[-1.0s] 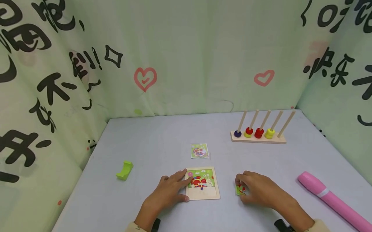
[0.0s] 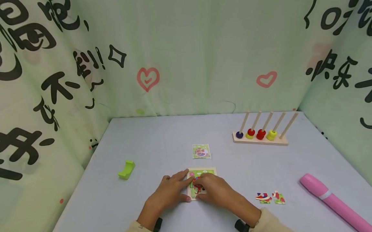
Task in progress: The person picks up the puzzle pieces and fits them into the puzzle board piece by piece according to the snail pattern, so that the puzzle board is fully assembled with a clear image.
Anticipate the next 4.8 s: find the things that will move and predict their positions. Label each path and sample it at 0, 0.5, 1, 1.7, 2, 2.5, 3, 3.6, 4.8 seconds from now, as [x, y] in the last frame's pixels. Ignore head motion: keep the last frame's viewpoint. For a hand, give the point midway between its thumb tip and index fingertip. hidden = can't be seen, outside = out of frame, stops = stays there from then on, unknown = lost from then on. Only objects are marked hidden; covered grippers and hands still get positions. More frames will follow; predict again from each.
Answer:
red and purple snail-shell puzzle piece: [263, 198] [263, 198] [263, 198] [264, 198] [264, 197] [264, 197] [245, 192] [208, 190] [202, 190]
right hand: [200, 190] [199, 191] [200, 190] [226, 184] [245, 182] [265, 199] [247, 194] [214, 194] [209, 193]

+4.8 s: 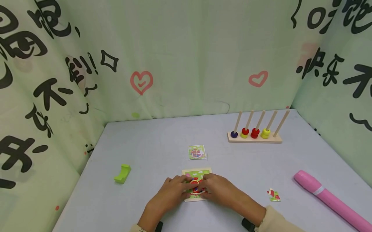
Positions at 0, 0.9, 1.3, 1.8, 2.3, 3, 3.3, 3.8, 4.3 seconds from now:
green puzzle piece with red mushrooms: [274, 195] [274, 195] [274, 195] [274, 194] [263, 188] [211, 190] stops
left hand: [199, 189] [198, 194] [199, 195] [199, 194] [199, 194] [200, 195] [200, 195] [207, 195] [208, 196]
right hand: [205, 193] [207, 195] [228, 185] [271, 193] [262, 190] [213, 191] [212, 192] [213, 190] [214, 190]

